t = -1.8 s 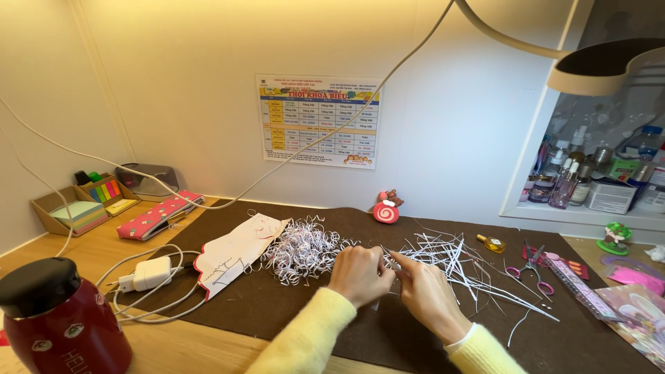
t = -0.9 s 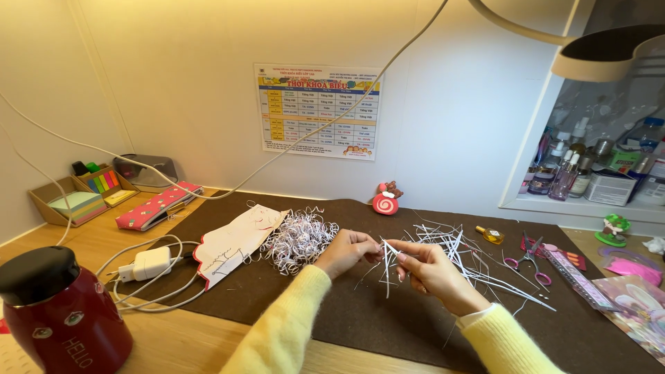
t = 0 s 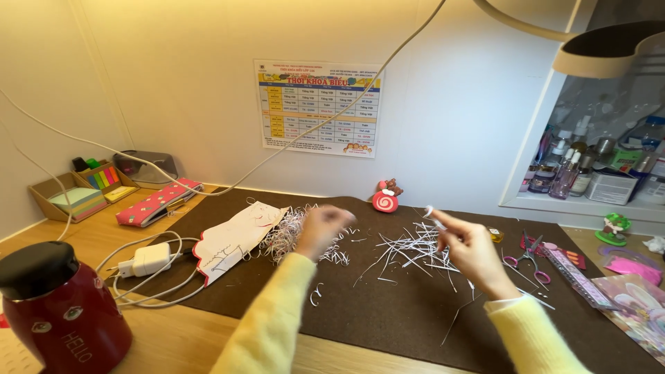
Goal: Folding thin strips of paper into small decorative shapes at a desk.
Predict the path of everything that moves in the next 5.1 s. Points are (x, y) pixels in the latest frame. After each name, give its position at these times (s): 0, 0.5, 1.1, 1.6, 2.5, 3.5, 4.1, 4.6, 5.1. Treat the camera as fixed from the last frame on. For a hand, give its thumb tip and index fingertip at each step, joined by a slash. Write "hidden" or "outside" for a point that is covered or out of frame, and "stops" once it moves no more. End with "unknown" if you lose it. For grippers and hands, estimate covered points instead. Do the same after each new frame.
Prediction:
white and yellow pen-shaped curling tool: (439, 226) (396, 246) (391, 252) (441, 228) (443, 227) (402, 255) (400, 257) (399, 257) (403, 246)
white paper strip: (351, 220) (383, 243) (377, 247) (380, 255) (342, 228) hidden hidden hidden hidden
white paper strip: hidden hidden hidden hidden hidden (369, 213) (386, 252) stops
left hand: (354, 217)/(352, 219) (378, 239)/(380, 240) (381, 250)/(386, 254) (380, 255)/(384, 261) (338, 234)/(345, 231) (364, 225)/(360, 226) (378, 249)/(379, 234) (383, 250)/(385, 248) (376, 256)/(382, 261)
right hand: (443, 233)/(428, 210) (413, 255)/(389, 234) (402, 256)/(380, 239) (443, 229)/(433, 209) (442, 231)/(434, 207) (402, 256)/(389, 237) (395, 252)/(387, 235) (395, 254)/(385, 231) (404, 246)/(391, 227)

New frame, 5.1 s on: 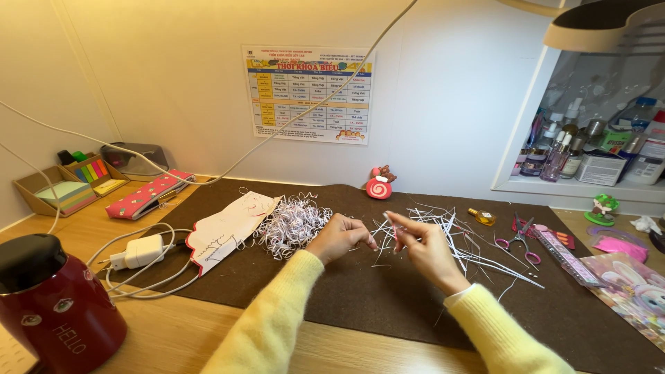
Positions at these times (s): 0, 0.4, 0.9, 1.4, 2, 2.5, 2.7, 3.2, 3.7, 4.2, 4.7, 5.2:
white and yellow pen-shaped curling tool: (398, 231) (446, 211) (390, 240) (402, 232) (407, 227) (417, 219) (412, 220) (414, 220) (417, 218) (430, 212) (400, 225) (394, 224)
white paper strip: (382, 237) (372, 241) (378, 231) (379, 224) (385, 229) (415, 215) (402, 218) (398, 226) (387, 208) (364, 219) (393, 225) (386, 227)
very thin white paper sliver: hidden hidden hidden hidden (368, 261) (351, 273) (366, 283) (366, 283) (366, 283) (368, 285) (369, 287) (381, 299)
left hand: (371, 241)/(376, 246) (369, 242)/(376, 248) (369, 225)/(374, 232) (367, 228)/(375, 236) (375, 237)/(373, 240) (365, 268)/(362, 262) (375, 221)/(379, 220) (386, 217)/(394, 238) (368, 217)/(370, 220) (366, 222)/(358, 224) (395, 229)/(393, 229) (387, 232)/(386, 226)
right hand: (399, 231)/(386, 213) (446, 213)/(441, 194) (388, 239)/(377, 214) (399, 227)/(389, 207) (404, 220)/(394, 200) (416, 214)/(407, 193) (411, 218)/(400, 198) (411, 218)/(402, 197) (414, 215)/(404, 194) (427, 209)/(421, 188) (406, 230)/(388, 205) (401, 232)/(386, 210)

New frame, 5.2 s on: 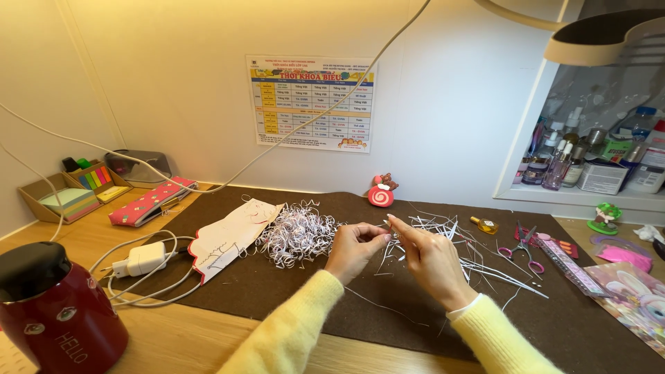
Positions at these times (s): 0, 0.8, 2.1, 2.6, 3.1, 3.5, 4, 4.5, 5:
white and yellow pen-shaped curling tool: (396, 231) (411, 240) (428, 217) (402, 249) (423, 224) (395, 250) (414, 235) stops
white paper strip: (389, 234) (376, 226) (378, 249) (374, 241) (376, 246) (377, 245) (315, 210) hidden hidden
very thin white paper sliver: (384, 306) (384, 306) (384, 306) (384, 306) (384, 306) (384, 306) (384, 306) (384, 306) (390, 267)
left hand: (389, 239)/(389, 233) (372, 229)/(381, 230) (380, 247)/(385, 252) (373, 239)/(379, 243) (375, 245)/(380, 250) (378, 248)/(383, 253) (321, 220)/(312, 211) (367, 289)/(365, 274) (366, 268)/(367, 264)
right hand: (403, 239)/(388, 217) (407, 238)/(396, 213) (427, 220)/(419, 199) (402, 250)/(384, 224) (422, 227)/(412, 206) (397, 253)/(378, 234) (414, 237)/(401, 218) (414, 242)/(400, 227) (415, 242)/(401, 227)

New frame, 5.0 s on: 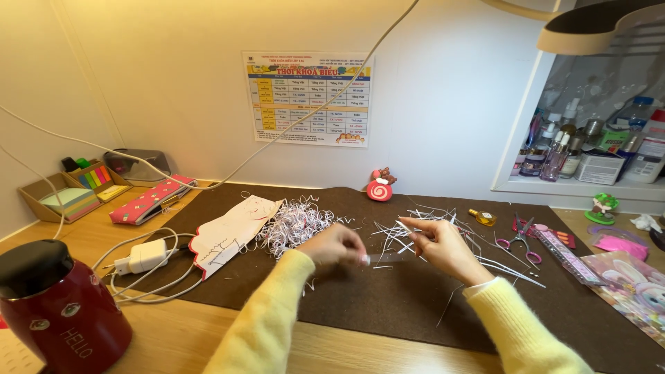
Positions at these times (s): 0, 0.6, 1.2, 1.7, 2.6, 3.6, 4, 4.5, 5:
white and yellow pen-shaped curling tool: (410, 233) (395, 244) (389, 251) (417, 221) (389, 242) (413, 226) (402, 239) (409, 229) (413, 226)
very thin white paper sliver: (390, 261) (383, 246) (378, 247) (375, 248) (372, 239) hidden hidden hidden hidden
long white paper strip: hidden hidden hidden hidden hidden (392, 236) (388, 225) (386, 222) (398, 215)
left hand: (365, 262)/(366, 259) (377, 239)/(375, 232) (373, 242)/(382, 242) (369, 248)/(373, 254) (367, 243)/(372, 249) (383, 240)/(379, 242) (369, 222)/(367, 223) (382, 210)/(384, 205) (392, 230)/(394, 227)
right hand: (414, 236)/(400, 221) (389, 243)/(380, 225) (384, 250)/(373, 229) (420, 235)/(401, 204) (391, 248)/(377, 232) (418, 233)/(407, 215) (403, 242)/(391, 215) (408, 225)/(394, 212) (411, 225)/(397, 203)

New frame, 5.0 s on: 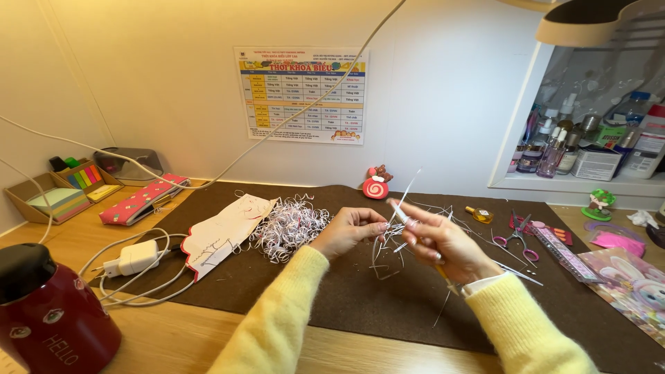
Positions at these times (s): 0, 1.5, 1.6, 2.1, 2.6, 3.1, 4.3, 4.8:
white and yellow pen-shaped curling tool: (410, 224) (422, 222) (406, 236) (421, 220) (410, 222) (386, 249) (400, 241) (396, 240)
long white paper strip: (395, 213) (352, 253) (351, 250) (360, 247) (365, 238) (355, 198) (404, 240) (381, 241)
left hand: (388, 228)/(391, 225) (374, 226)/(373, 228) (373, 224)/(373, 226) (379, 233)/(377, 234) (364, 206)/(364, 208) (362, 206)/(359, 205) (378, 239)/(375, 252) (377, 230)/(383, 236)
right hand: (408, 223)/(394, 201) (420, 225)/(417, 205) (405, 237)/(394, 214) (418, 221)/(412, 202) (411, 227)/(404, 200) (381, 243)/(371, 222) (398, 240)/(382, 229) (393, 243)/(377, 223)

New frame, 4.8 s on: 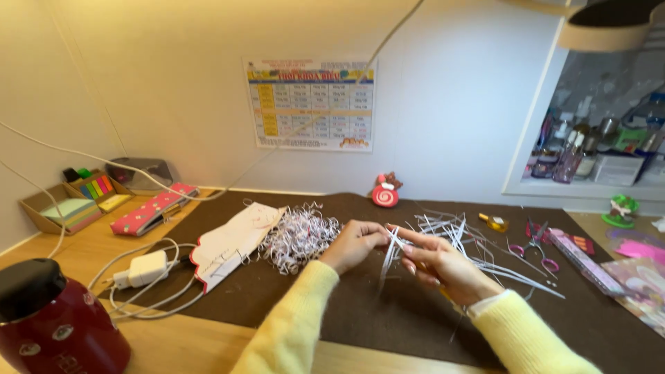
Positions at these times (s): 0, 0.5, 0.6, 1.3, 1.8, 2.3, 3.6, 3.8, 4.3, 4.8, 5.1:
white and yellow pen-shaped curling tool: (407, 248) (420, 232) (442, 225) (407, 243) (402, 243) (440, 226) (445, 239) (428, 255) (415, 259) (419, 239) (415, 240)
long white paper strip: (392, 249) (392, 239) (397, 238) (403, 236) (390, 246) (385, 237) (337, 209) (301, 206) hidden hidden hidden
white paper strip: hidden hidden hidden hidden hidden hidden hidden hidden hidden (385, 257) (394, 231)
left hand: (388, 238)/(394, 244) (383, 248)/(386, 256) (382, 248)/(386, 256) (390, 227)/(400, 241) (386, 246)/(391, 257) (382, 239)/(389, 251) (329, 225)/(334, 230) (304, 213)/(291, 199) (363, 236)/(361, 212) (393, 242)/(397, 239) (390, 238)/(394, 236)
right hand: (404, 251)/(387, 230) (419, 231)/(408, 215) (445, 228)/(436, 207) (406, 240)/(392, 225) (407, 248)/(391, 232) (439, 229)/(436, 207) (446, 244)/(439, 227) (435, 261)/(422, 244) (420, 262)/(404, 252) (420, 238)/(404, 222) (415, 241)/(403, 222)

